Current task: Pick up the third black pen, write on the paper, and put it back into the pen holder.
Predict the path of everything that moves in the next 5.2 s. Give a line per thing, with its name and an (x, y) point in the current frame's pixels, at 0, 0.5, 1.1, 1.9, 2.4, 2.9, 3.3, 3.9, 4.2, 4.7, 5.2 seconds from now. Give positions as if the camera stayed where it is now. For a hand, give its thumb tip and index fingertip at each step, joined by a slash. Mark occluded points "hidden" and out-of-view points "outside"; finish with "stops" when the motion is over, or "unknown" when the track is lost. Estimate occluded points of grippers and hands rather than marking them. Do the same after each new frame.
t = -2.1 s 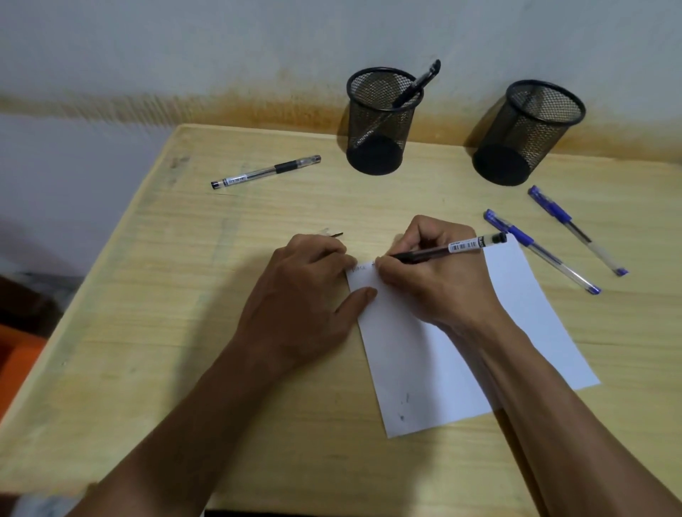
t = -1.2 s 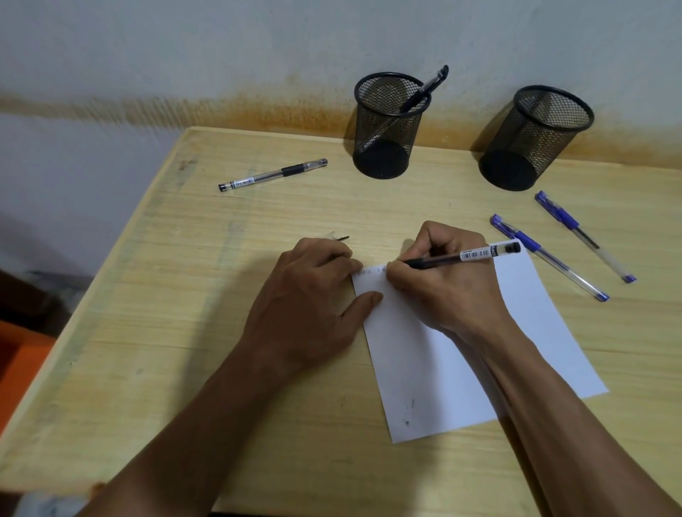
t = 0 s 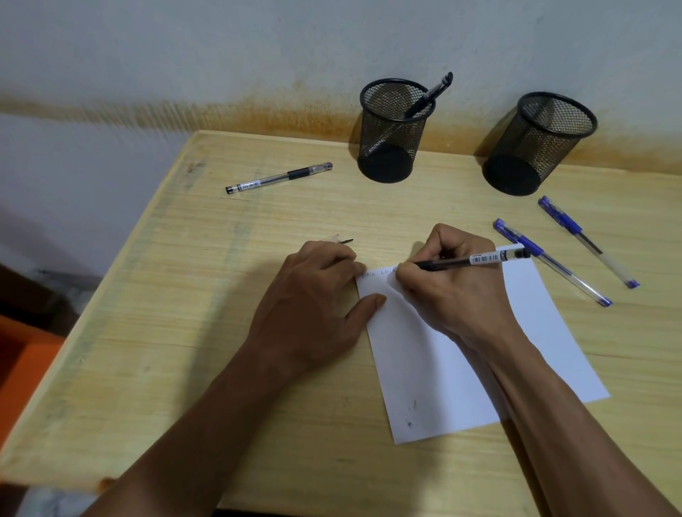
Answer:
black gel pen: (464, 261) (466, 260) (514, 250) (513, 251) (506, 272) (475, 220) (473, 243) (539, 45) (444, 83) (413, 110) (412, 111)
clear pen cap with black clip: (342, 240) (342, 240) (342, 240) (395, 251) (407, 288) (410, 264) (438, 268) (617, 2) (492, 33) (445, 76) (441, 76)
left hand: (377, 296)/(358, 271) (377, 296)/(360, 270) (373, 294)/(360, 270) (379, 255)/(393, 257) (412, 296)/(420, 292) (410, 268)/(417, 279) (467, 269)/(452, 281) (416, 124)/(361, 87) (422, 106)/(353, 71) (417, 109)/(369, 80) (417, 109)/(370, 84)
right hand: (406, 270)/(419, 273) (409, 272)/(425, 275) (448, 236)/(464, 237) (475, 247)/(484, 250) (475, 284)/(483, 292) (526, 243)/(555, 219) (461, 260)/(462, 245) (575, 10)/(592, 19) (476, 37)/(473, 55) (444, 81)/(445, 94) (446, 84)/(449, 95)

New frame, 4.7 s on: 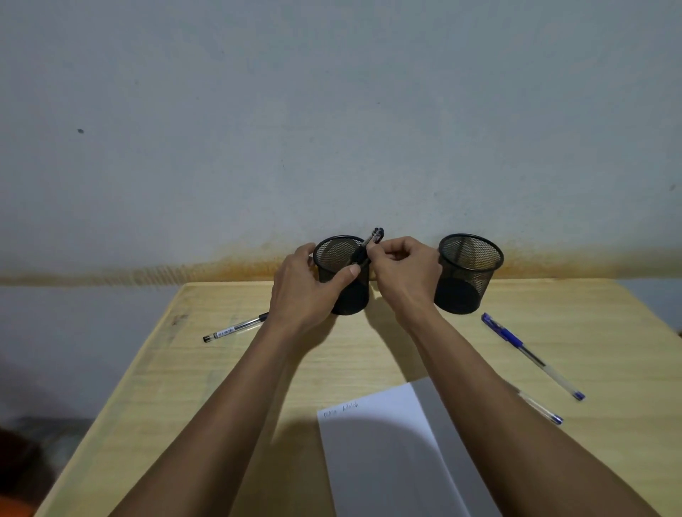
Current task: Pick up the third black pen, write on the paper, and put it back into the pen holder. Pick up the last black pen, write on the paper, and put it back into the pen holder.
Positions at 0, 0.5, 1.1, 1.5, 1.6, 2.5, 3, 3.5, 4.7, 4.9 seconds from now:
black gel pen: (245, 325) (245, 325) (254, 320) (252, 314) (254, 310) (519, 365) (543, 395) (477, 395) (429, 390) (427, 388)
clear pen cap with black clip: hidden hidden hidden hidden hidden (387, 428) (305, 400) (320, 362) (311, 362) (311, 362)
left hand: (355, 265)/(318, 243) (355, 265)/(319, 245) (268, 364)/(245, 342) (266, 368)/(254, 355) (265, 369)/(253, 355) (365, 426)/(372, 438) (291, 405)/(297, 412) (308, 356)/(311, 366) (352, 445)/(346, 407) (351, 442)/(346, 406)
right hand: (374, 241)/(377, 249) (375, 243)/(381, 249) (285, 306)/(281, 303) (266, 310)/(263, 309) (272, 312)/(262, 302) (493, 358)/(492, 371) (483, 391)/(511, 398) (433, 401)/(442, 404) (374, 406)/(383, 405) (373, 401)/(382, 404)

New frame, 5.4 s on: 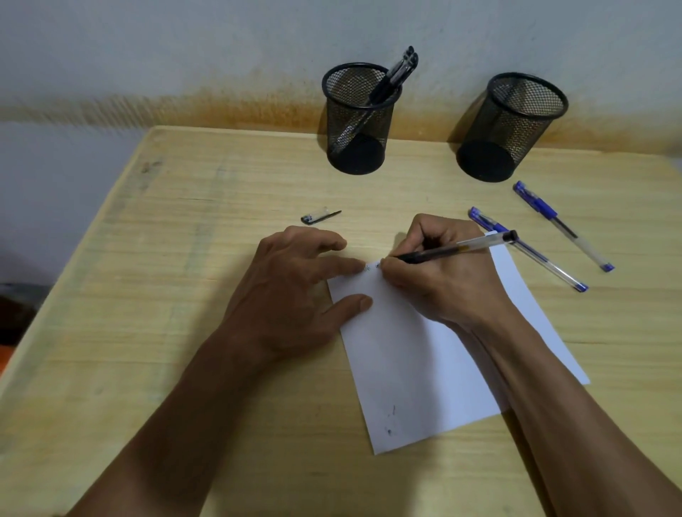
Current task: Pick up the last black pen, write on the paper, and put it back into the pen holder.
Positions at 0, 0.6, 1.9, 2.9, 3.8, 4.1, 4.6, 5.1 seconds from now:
black gel pen: (450, 249) (456, 251) (467, 250) (523, 274) (601, 292) (564, 291) (577, 262) (511, 257)
clear pen cap with black clip: (320, 215) (320, 215) (320, 215) (325, 216) (454, 305) (460, 323) (477, 315) (470, 306)
left hand: (366, 297)/(359, 264) (367, 296)/(360, 265) (366, 298)/(359, 264) (320, 218)/(314, 206) (425, 304)/(445, 303) (449, 320)/(466, 318) (471, 316)/(488, 315) (493, 319)/(467, 318)
right hand: (384, 263)/(400, 266) (389, 261)/(406, 268) (399, 261)/(413, 265) (470, 263)/(471, 255) (573, 289)/(584, 301) (542, 298)/(545, 311) (556, 269)/(544, 270) (480, 290)/(475, 275)

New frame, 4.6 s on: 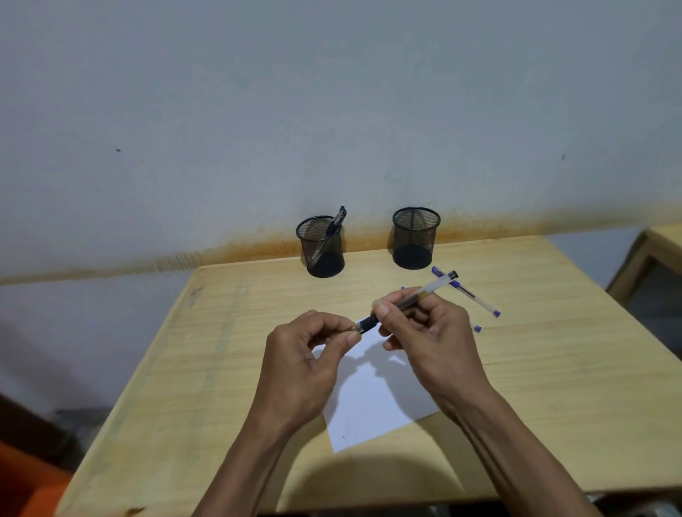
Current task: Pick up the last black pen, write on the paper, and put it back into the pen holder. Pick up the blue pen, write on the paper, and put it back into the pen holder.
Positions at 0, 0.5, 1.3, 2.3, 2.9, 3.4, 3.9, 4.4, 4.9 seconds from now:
black gel pen: (405, 302) (384, 307) (340, 219) (327, 236) stops
clear pen cap with black clip: (351, 330) (355, 330) (357, 196) hidden hidden hidden hidden hidden hidden
blue gel pen: (475, 328) (475, 328) hidden (438, 306) (415, 312) (395, 320) (435, 284) (437, 293) (432, 298)
clear pen cap with blue clip: (408, 293) (408, 293) hidden (409, 294) (375, 312) (354, 351) (292, 323) (334, 291) (332, 289)
left hand: (353, 334)/(356, 330) (356, 331)/(348, 333) (325, 233)/(300, 220) (330, 240)/(292, 220) (370, 315)/(376, 294) (366, 349)/(374, 359) (286, 329)/(288, 348) (329, 291)/(330, 302) (337, 289)/(325, 293)
right hand: (379, 303)/(380, 306) (371, 326)/(365, 317) (352, 191)/(352, 197) (448, 303)/(444, 313) (416, 316)/(419, 322) (376, 317)/(373, 329) (416, 279)/(409, 292) (418, 290)/(411, 302) (417, 292)/(410, 304)

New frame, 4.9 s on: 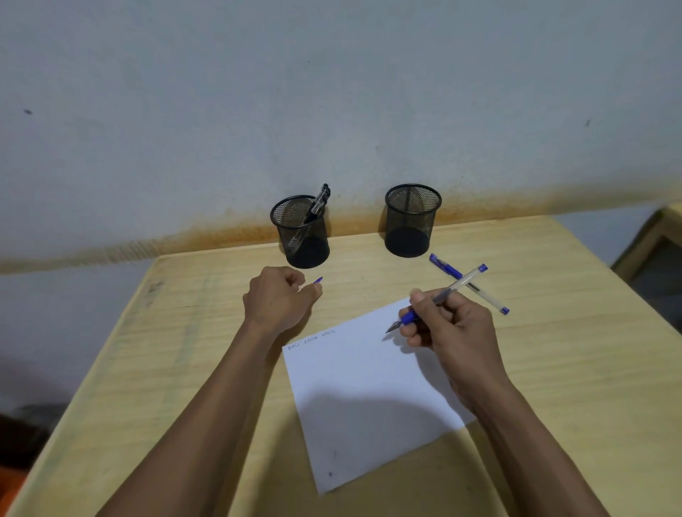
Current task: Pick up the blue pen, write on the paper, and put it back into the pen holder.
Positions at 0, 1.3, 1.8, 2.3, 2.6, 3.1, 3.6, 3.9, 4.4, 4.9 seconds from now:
blue gel pen: (437, 302) (355, 317) (356, 316) (355, 316) (355, 317) (360, 314) (393, 303) (407, 300) (428, 290) (498, 298)
clear pen cap with blue clip: (315, 282) (310, 287) (310, 287) (310, 287) (310, 287) (310, 287) (310, 287) (312, 285) (330, 272) (370, 297)
left hand: (321, 284)/(307, 289) (321, 346)/(323, 335) (320, 345)/(323, 335) (321, 345)/(322, 334) (321, 345)/(323, 333) (321, 345)/(322, 334) (314, 326)/(311, 316) (318, 281)/(310, 284) (315, 272)/(318, 281) (345, 295)/(362, 290)
right hand: (417, 293)/(409, 306) (347, 330)/(356, 329) (349, 330)/(362, 330) (350, 329)/(364, 330) (353, 330)/(366, 330) (355, 329)/(369, 332) (370, 311)/(375, 310) (361, 302)/(372, 302) (372, 288)/(377, 284) (406, 272)/(421, 273)

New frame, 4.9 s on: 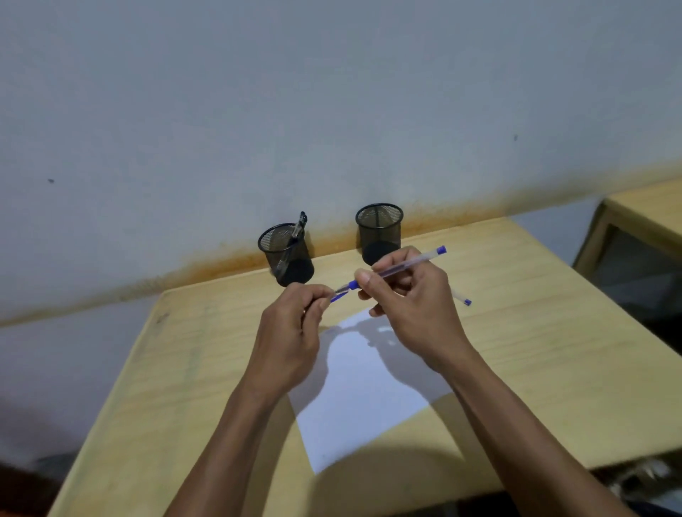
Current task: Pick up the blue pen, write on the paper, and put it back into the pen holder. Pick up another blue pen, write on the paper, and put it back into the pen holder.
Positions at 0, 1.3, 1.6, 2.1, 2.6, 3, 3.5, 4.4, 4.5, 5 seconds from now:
blue gel pen: (391, 271) (410, 249) (428, 186) (396, 217) (388, 222) stops
clear pen cap with blue clip: (336, 296) (394, 236) (453, 161) (402, 195) (393, 196) stops
blue gel pen: (458, 295) (458, 295) (458, 295) (458, 295) (458, 295) (426, 274) (424, 264) (361, 273) (358, 286) (346, 290)
left hand: (319, 299)/(333, 294) (354, 252)/(360, 263) (367, 235)/(349, 226) (389, 221)/(378, 214) (388, 221)/(375, 209) (388, 220)/(377, 209) (388, 220)/(371, 209) (321, 300)/(323, 300) (318, 312)/(322, 312) (317, 315)/(324, 337)
right hand: (362, 273)/(375, 273) (403, 247)/(405, 235) (431, 171)/(434, 178) (393, 201)/(398, 206) (413, 200)/(423, 201) (413, 267)/(420, 270) (421, 257)/(423, 264) (336, 277)/(337, 279) (333, 287)/(332, 295) (327, 288)/(326, 300)

